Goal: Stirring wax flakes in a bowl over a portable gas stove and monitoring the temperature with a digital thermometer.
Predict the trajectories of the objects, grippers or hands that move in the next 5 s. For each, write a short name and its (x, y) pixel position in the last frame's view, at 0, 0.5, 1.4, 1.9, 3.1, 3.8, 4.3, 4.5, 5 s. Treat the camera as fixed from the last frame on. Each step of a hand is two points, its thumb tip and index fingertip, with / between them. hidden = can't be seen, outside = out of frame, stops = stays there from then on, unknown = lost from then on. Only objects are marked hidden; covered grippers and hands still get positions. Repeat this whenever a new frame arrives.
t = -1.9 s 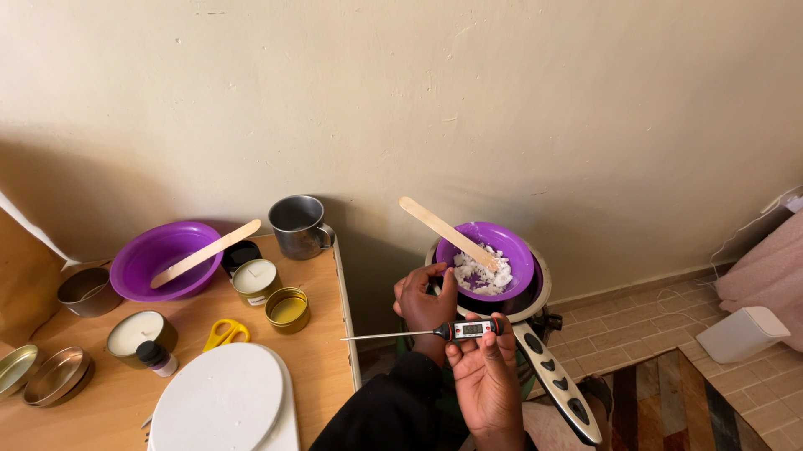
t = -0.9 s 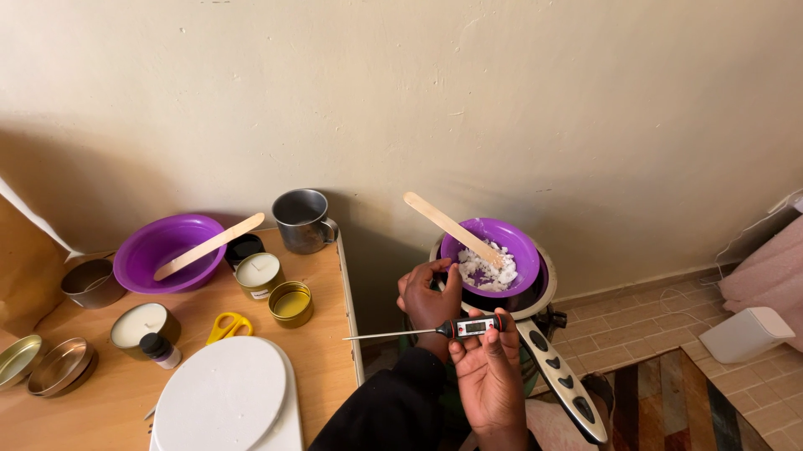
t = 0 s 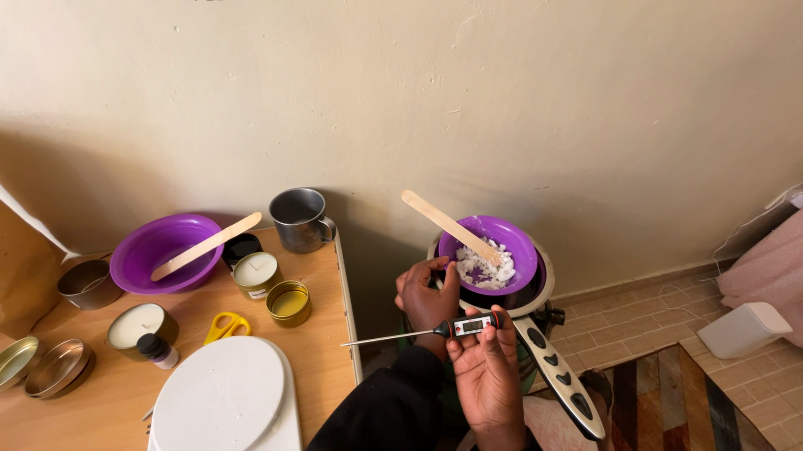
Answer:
digital probe thermometer: (453, 327) (452, 328) (452, 328) (454, 328) (525, 358) (620, 287) (558, 283) (553, 283) (545, 286)
right hand: (490, 333)/(497, 307) (490, 334)/(496, 309) (490, 335)/(496, 309) (491, 335)/(497, 309) (581, 378)/(601, 343) (664, 294)/(688, 278) (587, 286)/(600, 265) (582, 285)/(594, 269) (570, 287)/(583, 269)

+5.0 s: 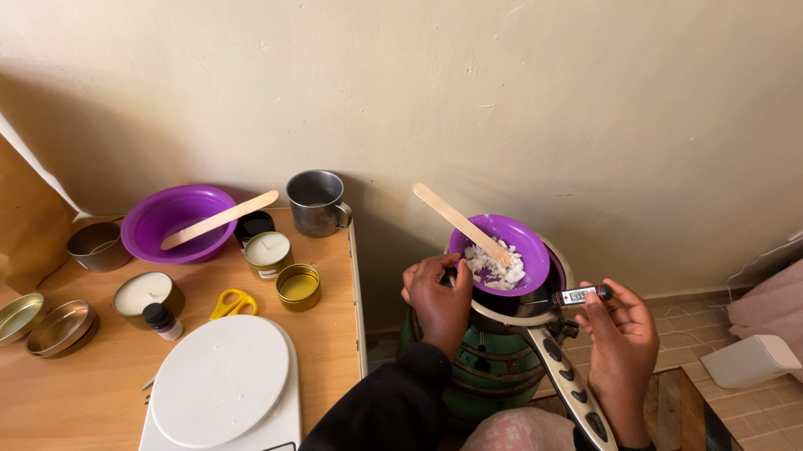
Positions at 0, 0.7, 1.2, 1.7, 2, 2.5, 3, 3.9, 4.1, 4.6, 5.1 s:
digital probe thermometer: (565, 298) (580, 309) (578, 314) (572, 312) stops
right hand: (592, 301)/(606, 284) (614, 317)/(626, 299) (612, 325)/(630, 305) (607, 323)/(621, 301) stops

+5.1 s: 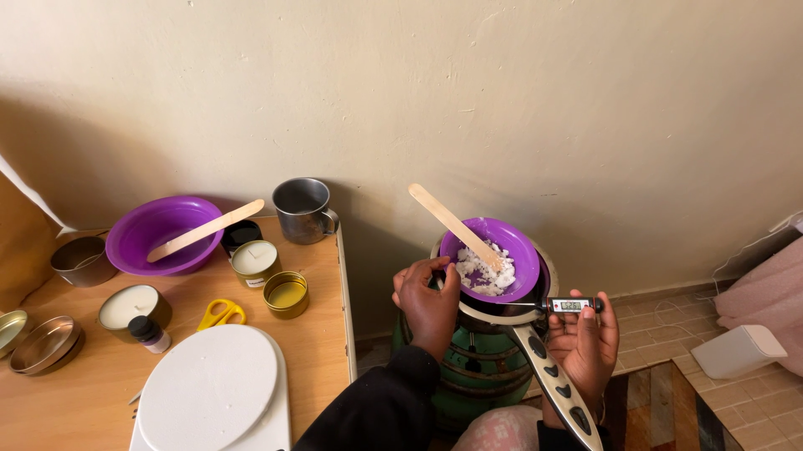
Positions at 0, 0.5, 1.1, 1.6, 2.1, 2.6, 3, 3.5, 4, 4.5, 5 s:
digital probe thermometer: (553, 304) (555, 303) (553, 293) stops
purple bowl with wax flakes: (489, 259) (491, 257) (488, 248) (486, 242) stops
left hand: (454, 273)/(450, 265) (455, 270)/(451, 263) (452, 259)/(448, 253) (453, 254)/(450, 248) stops
right hand: (589, 316)/(601, 294) (590, 313)/(603, 292) (586, 302)/(602, 281) (587, 297)/(606, 277) stops

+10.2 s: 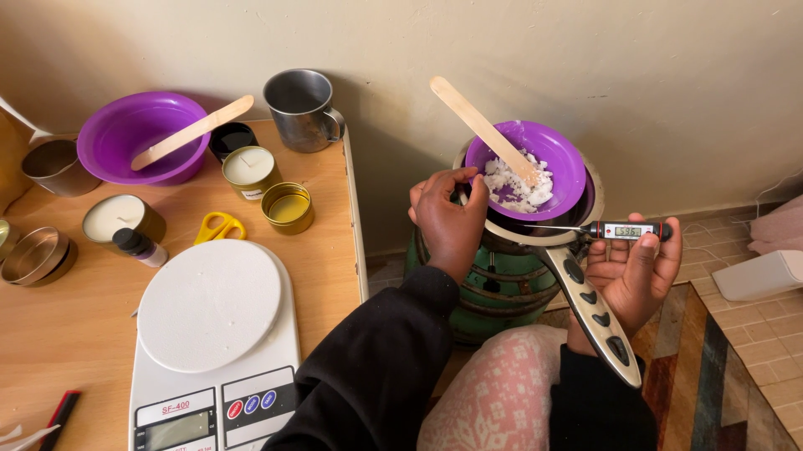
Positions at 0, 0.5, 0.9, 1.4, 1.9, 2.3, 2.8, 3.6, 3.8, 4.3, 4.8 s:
digital probe thermometer: (605, 229) (602, 229) (601, 229) (603, 231) (604, 231) (604, 232) (667, 252) (515, 313) (482, 288) (470, 282) (471, 285)
right hand: (653, 240)/(674, 219) (651, 241)/(673, 219) (647, 239)/(671, 218) (647, 239)/(672, 219) (647, 240)/(673, 222) (650, 242)/(674, 224) (720, 273)/(754, 252) (590, 340)/(604, 293) (544, 316)/(562, 277) (527, 304)/(538, 267) (528, 305)/(539, 271)

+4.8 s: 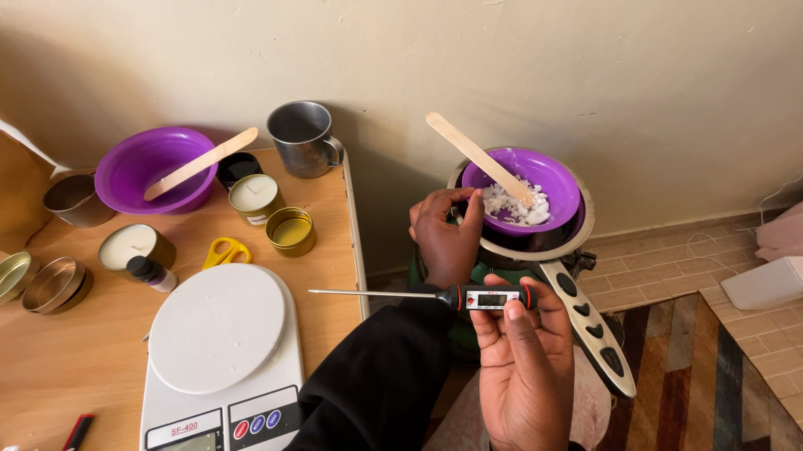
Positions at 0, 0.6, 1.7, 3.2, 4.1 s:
digital probe thermometer: (462, 297) (486, 290) outside outside outside
left hand: (480, 199)/(475, 197) (472, 194)/(437, 180) outside outside outside
right hand: (515, 315)/(526, 282) (541, 318)/(552, 284) outside/(645, 436) outside outside

